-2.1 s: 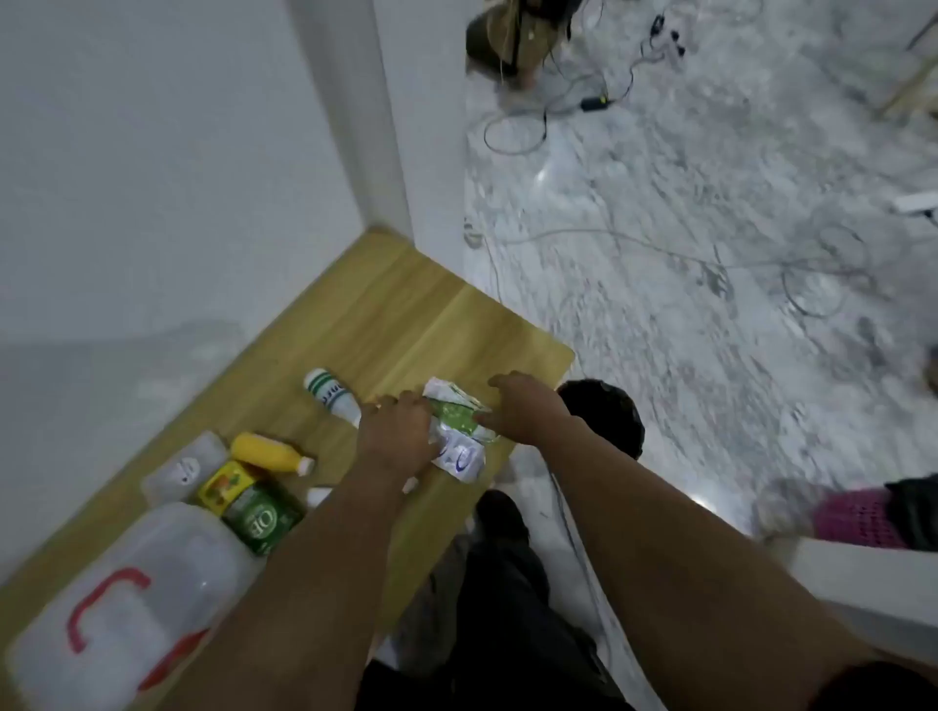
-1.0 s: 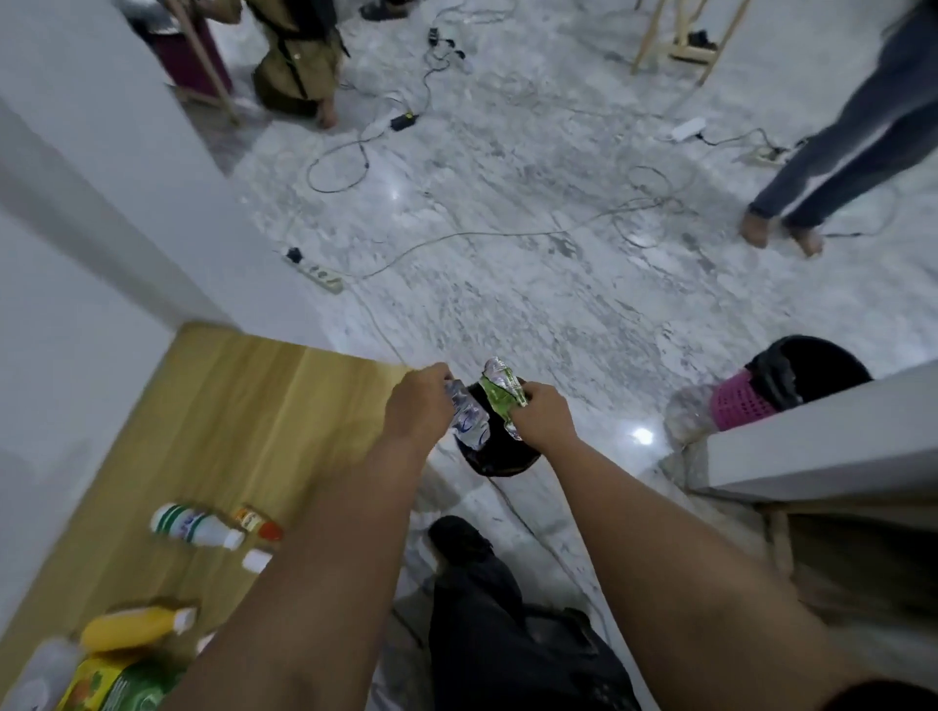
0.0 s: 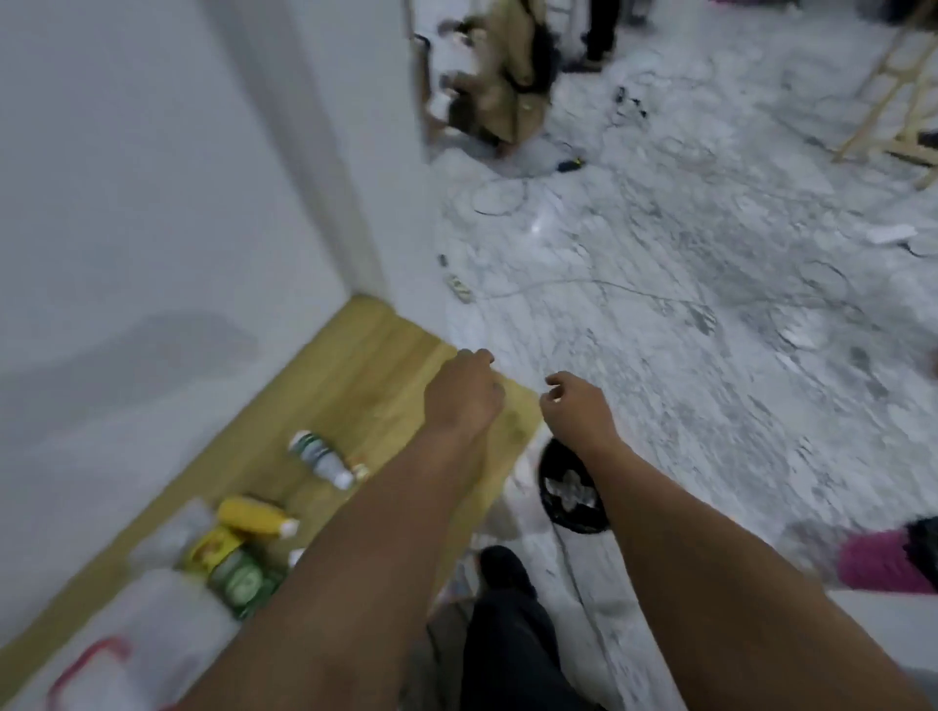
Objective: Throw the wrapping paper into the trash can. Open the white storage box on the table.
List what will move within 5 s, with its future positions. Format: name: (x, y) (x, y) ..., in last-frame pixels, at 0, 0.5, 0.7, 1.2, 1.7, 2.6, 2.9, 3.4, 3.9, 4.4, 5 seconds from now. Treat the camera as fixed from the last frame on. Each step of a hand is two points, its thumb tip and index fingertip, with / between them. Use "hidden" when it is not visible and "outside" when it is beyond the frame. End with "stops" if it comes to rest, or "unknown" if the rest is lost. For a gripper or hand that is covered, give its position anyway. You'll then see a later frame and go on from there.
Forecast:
clear storage box lid with red handle and latch: (117, 652) (117, 652) (117, 652) (117, 652) (117, 652) outside outside outside outside outside (19, 682)
left hand: (493, 384)/(489, 361) outside outside outside outside outside outside outside outside outside outside
right hand: (547, 396)/(548, 383) (125, 466)/(122, 440) (46, 521)/(34, 504) (85, 627)/(77, 612) outside/(103, 698) outside outside outside outside outside/(43, 589) (57, 600)/(112, 520)

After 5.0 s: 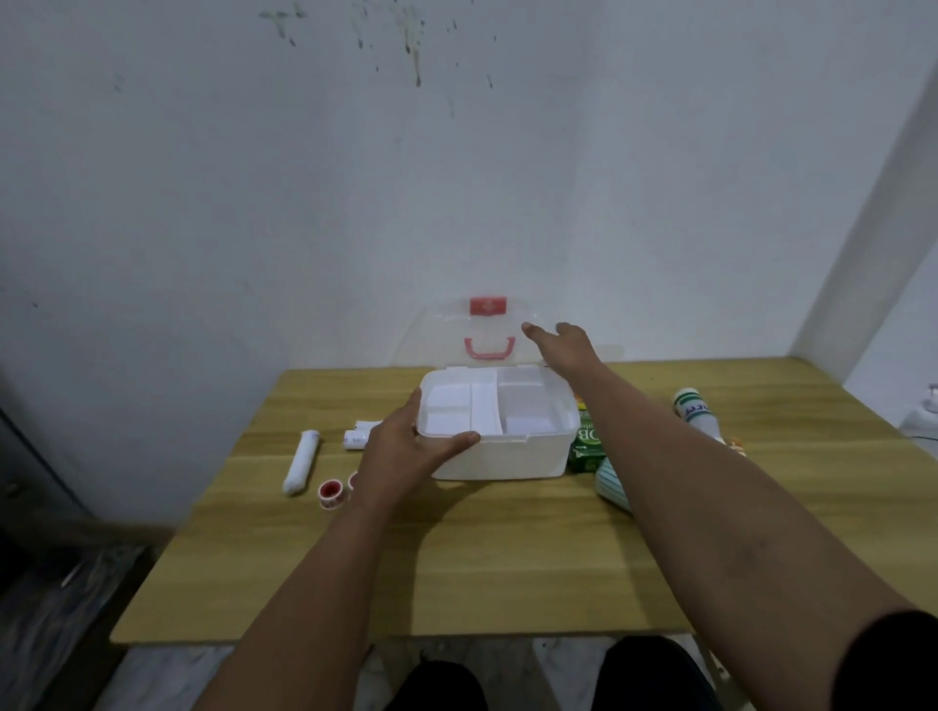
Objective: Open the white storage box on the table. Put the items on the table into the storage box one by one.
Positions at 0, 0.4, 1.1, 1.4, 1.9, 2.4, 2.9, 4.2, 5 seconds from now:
clear storage box lid with red handle and latch: (484, 334) (487, 365) stops
green and yellow medicine carton: (586, 443) (586, 443) (606, 449) (622, 402) (547, 406) (509, 425) (501, 418) (508, 423) (508, 423)
small clear plastic packet: hidden hidden (573, 384) hidden hidden hidden hidden (562, 372) (514, 404)
left hand: (478, 434)/(438, 385) (467, 440)/(423, 393) (479, 450)/(423, 395) (481, 442)/(427, 393) (479, 440)/(418, 393) (477, 438)/(412, 391) (475, 439)/(413, 390) stops
right hand: (526, 319)/(559, 323) (551, 350)/(563, 367) (563, 425)/(598, 413) (585, 393)/(620, 372) (550, 406)/(547, 376) (495, 428)/(499, 401) (512, 428)/(521, 421) (583, 374)/(578, 359) (523, 425)/(518, 386)

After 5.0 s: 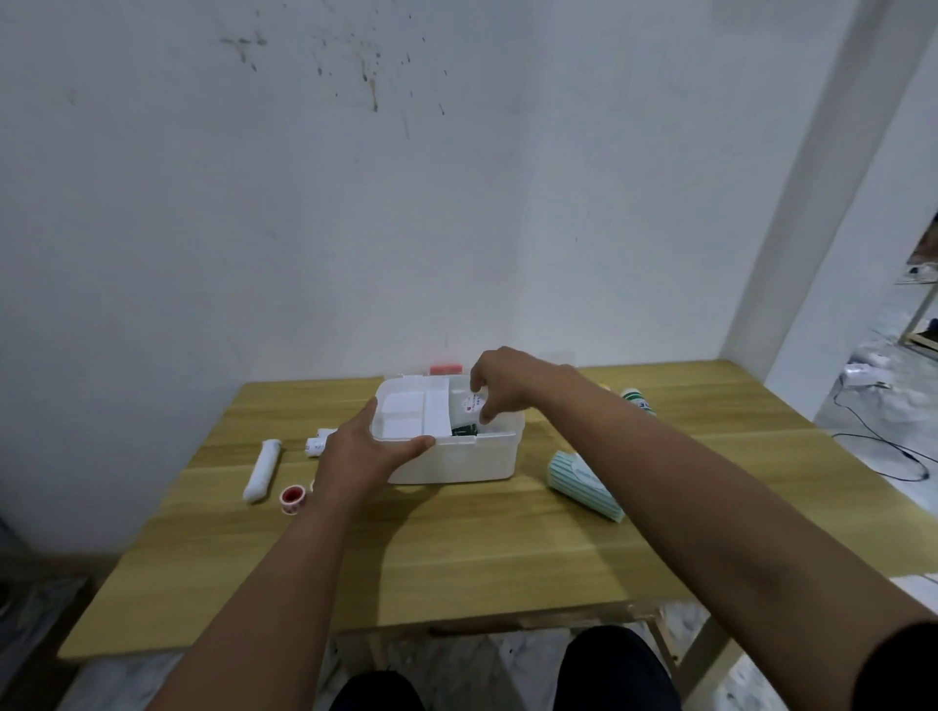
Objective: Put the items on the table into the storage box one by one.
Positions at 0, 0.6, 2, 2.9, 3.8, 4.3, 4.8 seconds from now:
pack of light blue masks: (583, 487) (583, 487) (521, 376) hidden hidden hidden hidden
yellow bottle with white cap: (569, 413) (569, 413) (569, 413) (569, 413) (569, 413) (537, 407) (527, 347)
right hand: (479, 425)/(475, 389) (474, 433)/(460, 401) (533, 401)/(524, 358) (475, 431)/(473, 416) (546, 409)/(549, 409) (545, 414)/(546, 414) (528, 313)/(537, 299)

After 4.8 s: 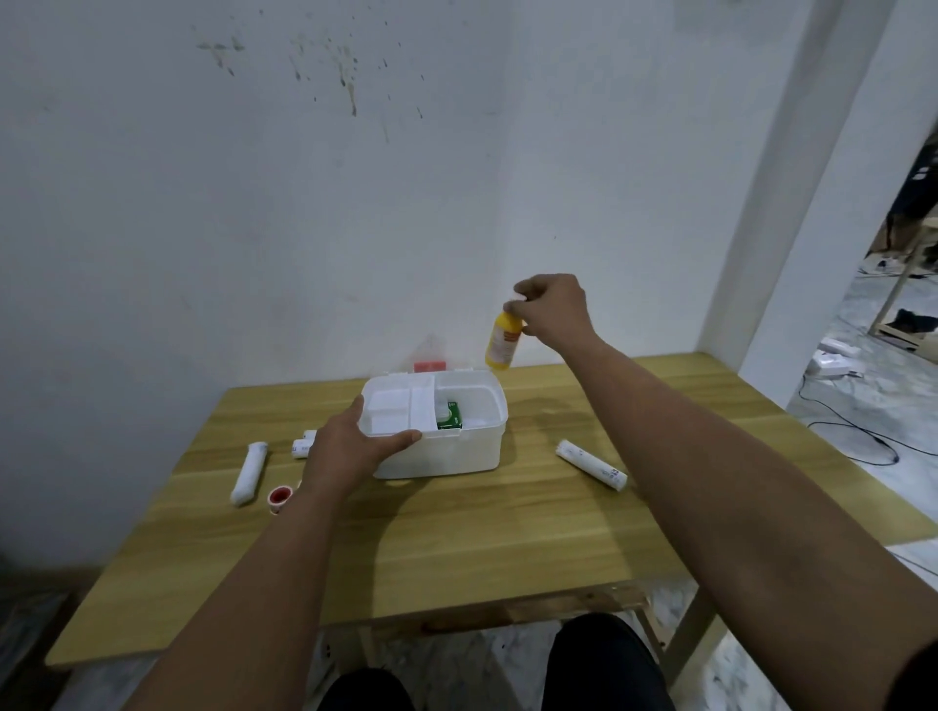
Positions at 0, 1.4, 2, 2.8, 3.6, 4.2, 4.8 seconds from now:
yellow bottle with white cap: (504, 339) (470, 392) stops
white bottle with green label: hidden (608, 393) (576, 391) (488, 391) (483, 401) stops
small bottle with orange-red cap: hidden hidden hidden hidden hidden (631, 424) (462, 381)
right hand: (509, 310)/(517, 296) (629, 415)/(620, 415) (595, 392)/(602, 390) (497, 364)/(491, 354) (586, 366)/(589, 369) (642, 424)/(647, 417) (463, 384)/(463, 362)

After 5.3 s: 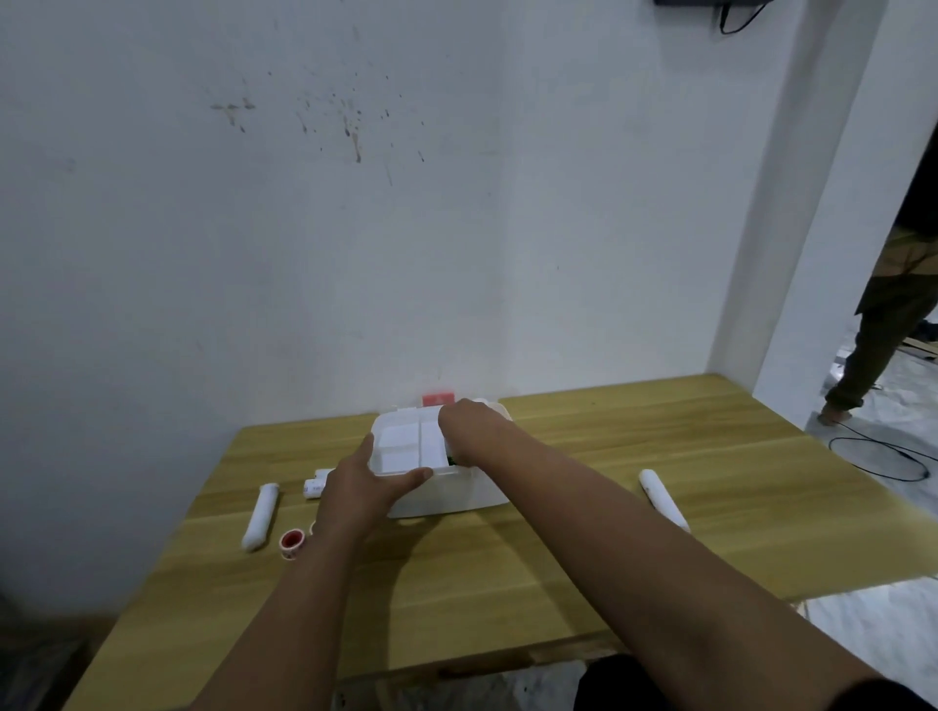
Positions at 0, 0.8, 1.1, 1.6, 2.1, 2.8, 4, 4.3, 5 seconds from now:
small bottle with orange-red cap: (468, 432) (464, 456) (464, 456) (464, 456) (464, 456) (464, 456) (464, 456) (464, 456) hidden
pair of white bandage rolls: (663, 498) (663, 498) (629, 506) (601, 499) (581, 454) (493, 428) (471, 446) hidden hidden
right hand: (468, 438)/(459, 438) (584, 433)/(617, 428) (587, 500)/(647, 484) (557, 492)/(588, 475) (549, 446)/(573, 446) (476, 420)/(496, 396) (474, 418)/(459, 407) (465, 430)/(464, 436) (480, 443)/(490, 430)

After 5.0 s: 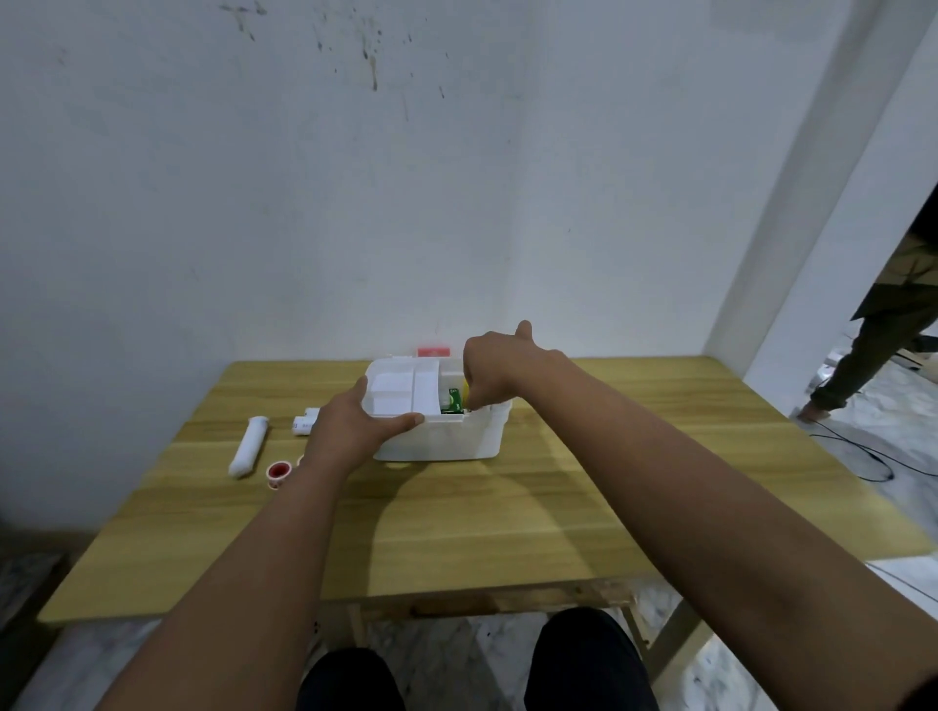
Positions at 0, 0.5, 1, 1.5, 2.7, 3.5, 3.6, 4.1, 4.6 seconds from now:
small white gauze packs: (306, 422) (306, 422) (306, 422) (325, 418) (391, 375) stops
pair of red and white tape rolls: (280, 472) (280, 472) (280, 472) (280, 472) (280, 472) (317, 457) (319, 457) (309, 460) (312, 452)
left hand: (423, 414)/(370, 378) (424, 414)/(372, 380) (407, 400)/(363, 372) (322, 428)/(333, 404) (358, 359)/(367, 345) (324, 457)/(326, 445) (318, 455)/(319, 446) (310, 451)/(319, 444) (324, 460)/(318, 452)
right hand: (474, 396)/(486, 384) (482, 347)/(494, 352) (461, 357)/(482, 363) (461, 356)/(489, 354) (459, 360)/(484, 358) stops

